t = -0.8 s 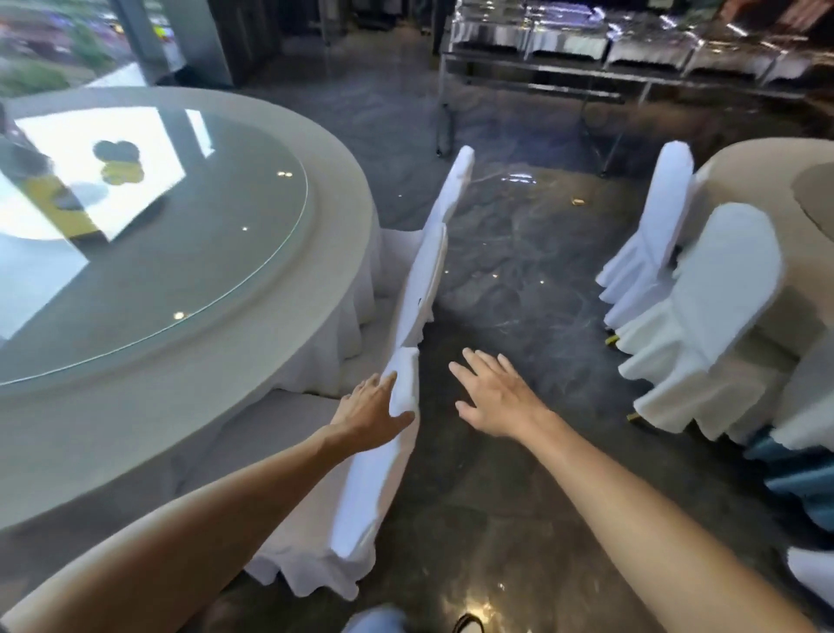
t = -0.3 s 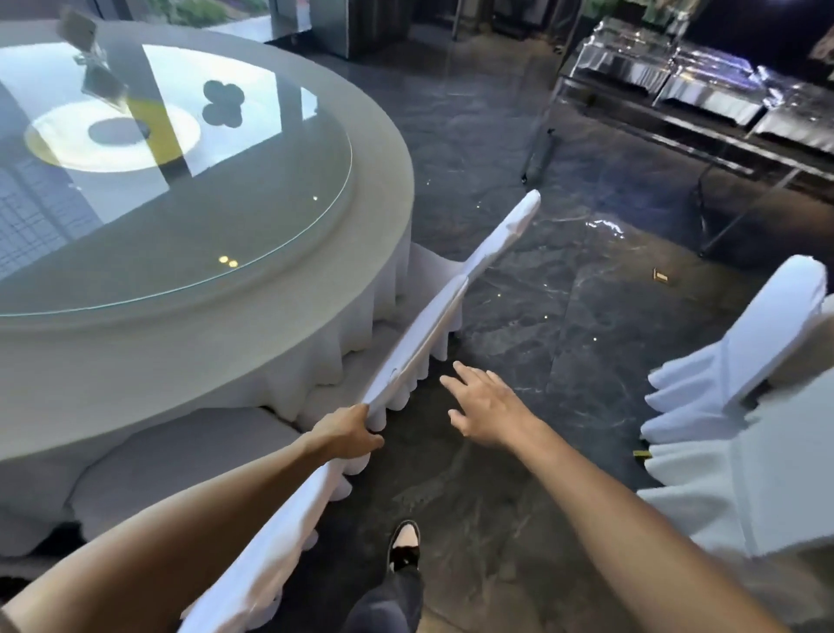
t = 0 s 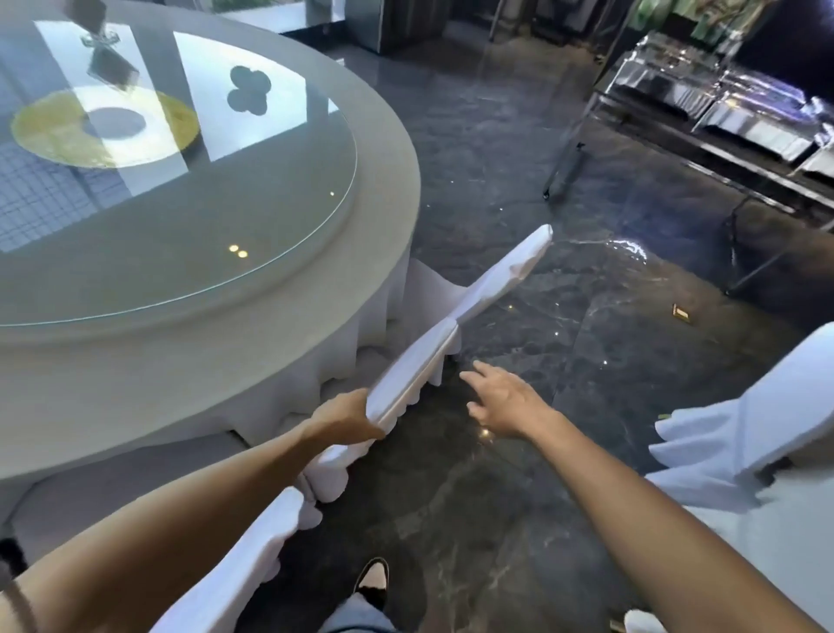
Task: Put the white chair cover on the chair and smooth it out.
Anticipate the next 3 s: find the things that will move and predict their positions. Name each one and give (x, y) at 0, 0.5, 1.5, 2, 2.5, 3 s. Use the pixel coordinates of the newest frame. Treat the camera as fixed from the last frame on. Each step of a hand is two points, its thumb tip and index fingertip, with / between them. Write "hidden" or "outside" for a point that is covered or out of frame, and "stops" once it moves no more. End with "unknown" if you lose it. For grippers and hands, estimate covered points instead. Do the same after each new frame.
chair with white cover: (397, 385) (393, 402) (376, 400) (380, 395) stops
left hand: (386, 433)/(375, 406) (456, 345)/(437, 333) (445, 345)/(440, 340) (448, 342)/(445, 336) (428, 375)/(422, 355) (415, 377)/(418, 357)
right hand: (471, 403)/(464, 368) (515, 298)/(496, 275) (501, 284)/(494, 285) (498, 289)/(495, 287) (453, 344)/(429, 339) (439, 345)/(429, 342)

